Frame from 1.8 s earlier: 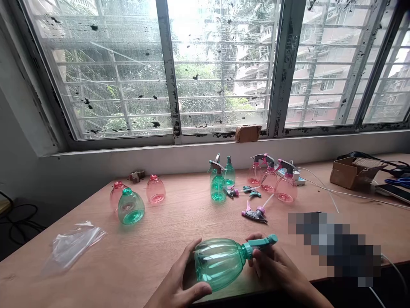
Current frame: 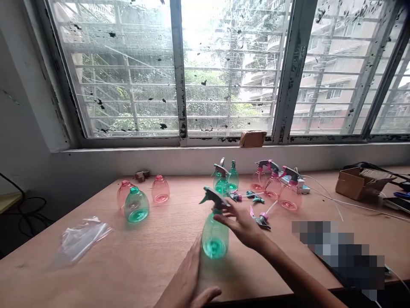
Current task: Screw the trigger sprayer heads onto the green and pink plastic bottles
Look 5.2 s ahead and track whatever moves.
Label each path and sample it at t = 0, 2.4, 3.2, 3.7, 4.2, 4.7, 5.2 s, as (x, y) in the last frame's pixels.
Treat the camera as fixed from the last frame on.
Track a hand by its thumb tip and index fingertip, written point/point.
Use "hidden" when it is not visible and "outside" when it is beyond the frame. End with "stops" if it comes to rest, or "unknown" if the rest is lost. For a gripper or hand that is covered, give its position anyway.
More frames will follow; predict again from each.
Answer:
green spray bottle with trigger head: (215, 234) (205, 191) stops
green plastic bottle: (136, 206) (210, 252) (199, 236) (202, 240) (225, 262) (225, 255) (224, 256)
green and grey trigger sprayer head: (256, 198) (248, 197) (285, 240) (287, 242) (267, 242) (267, 243) (268, 247)
left hand: (212, 291)/(204, 237) (212, 279)/(202, 233) (196, 255)/(188, 227) (196, 256)/(188, 226) (215, 283)/(212, 241) (215, 275)/(211, 236) (213, 276)/(209, 235)
right hand: (213, 217)/(213, 209) (247, 197)/(246, 192) (278, 236)/(273, 234) (279, 234)/(275, 233) (264, 237)/(256, 236) (253, 254)/(247, 243) (252, 258)/(246, 245)

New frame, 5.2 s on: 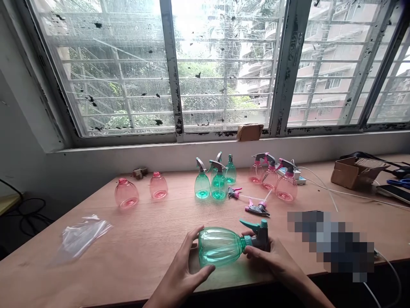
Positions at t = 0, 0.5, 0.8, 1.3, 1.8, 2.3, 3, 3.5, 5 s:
green plastic bottle: (220, 246) (221, 251) (221, 251) (223, 252) (223, 252) (224, 253) (225, 257) stops
green and grey trigger sprayer head: (261, 236) (264, 236) (266, 237) (266, 238) stops
left hand: (210, 265)/(206, 228) (214, 276)/(206, 228) (215, 268)/(203, 227) (219, 280)/(207, 229) (219, 284)/(209, 230) (204, 245)/(207, 233) (212, 265)/(210, 235) (207, 257)/(204, 230) (216, 293)/(210, 234)
right hand: (247, 247)/(242, 235) (250, 248)/(247, 242) (246, 250)/(244, 244) (248, 249)/(249, 243) stops

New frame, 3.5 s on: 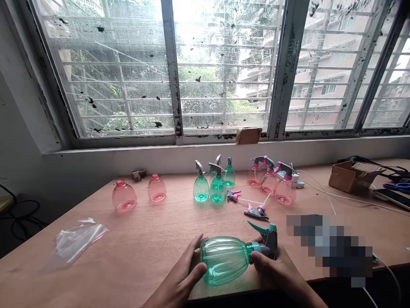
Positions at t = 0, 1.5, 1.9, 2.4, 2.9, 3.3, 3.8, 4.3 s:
left hand: (206, 263)/(203, 234) (215, 301)/(209, 239) (211, 284)/(207, 237) (206, 271)/(208, 240) (206, 288)/(206, 235) (202, 259)/(203, 237) (213, 286)/(205, 236) (211, 303)/(205, 236)

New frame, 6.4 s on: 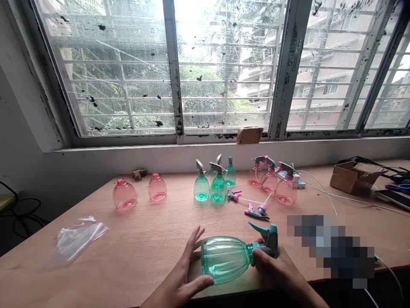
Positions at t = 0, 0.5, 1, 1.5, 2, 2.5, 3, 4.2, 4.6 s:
left hand: (210, 277)/(201, 228) (207, 267)/(204, 235) (202, 261)/(201, 234) (211, 280)/(206, 237) (206, 297)/(205, 235) (214, 285)/(208, 236) (216, 300)/(212, 239) (211, 295)/(207, 234) (211, 280)/(207, 237)

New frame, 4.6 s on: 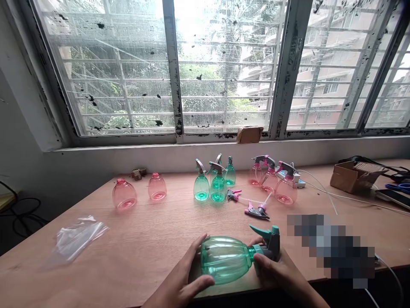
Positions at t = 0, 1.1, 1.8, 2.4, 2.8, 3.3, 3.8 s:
left hand: (211, 278)/(207, 236) (211, 288)/(207, 233) (209, 288)/(210, 236) (210, 289)/(207, 239) (208, 287)/(206, 233) (211, 284)/(204, 230) (206, 262)/(205, 234)
right hand: (254, 253)/(250, 248) (254, 250)/(250, 244) (253, 252)/(253, 249) (252, 255)/(248, 248) (252, 257)/(247, 248) (255, 245)/(249, 245) (254, 247)/(250, 247)

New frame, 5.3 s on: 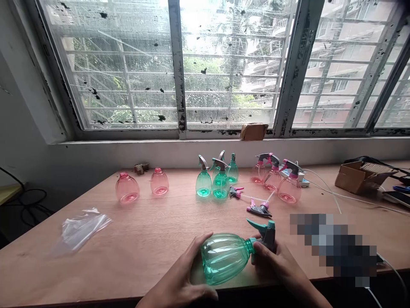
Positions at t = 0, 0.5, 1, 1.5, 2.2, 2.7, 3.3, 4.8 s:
green plastic bottle: (225, 258) (226, 254) (226, 253) (227, 254) (227, 249) (224, 250) (221, 247) (224, 249)
left hand: (214, 301)/(213, 234) (213, 286)/(208, 226) (209, 266)/(207, 228) (208, 260)/(212, 233) (211, 269)/(208, 230) (214, 279)/(217, 243) (211, 268)/(206, 225) (210, 277)/(206, 229)
right hand: (255, 241)/(251, 242) (256, 240)/(253, 243) (256, 240)/(254, 242) (257, 240)/(254, 241) (258, 241)/(252, 238) (255, 243)/(252, 244) (254, 250)/(250, 241) (254, 242)/(251, 242)

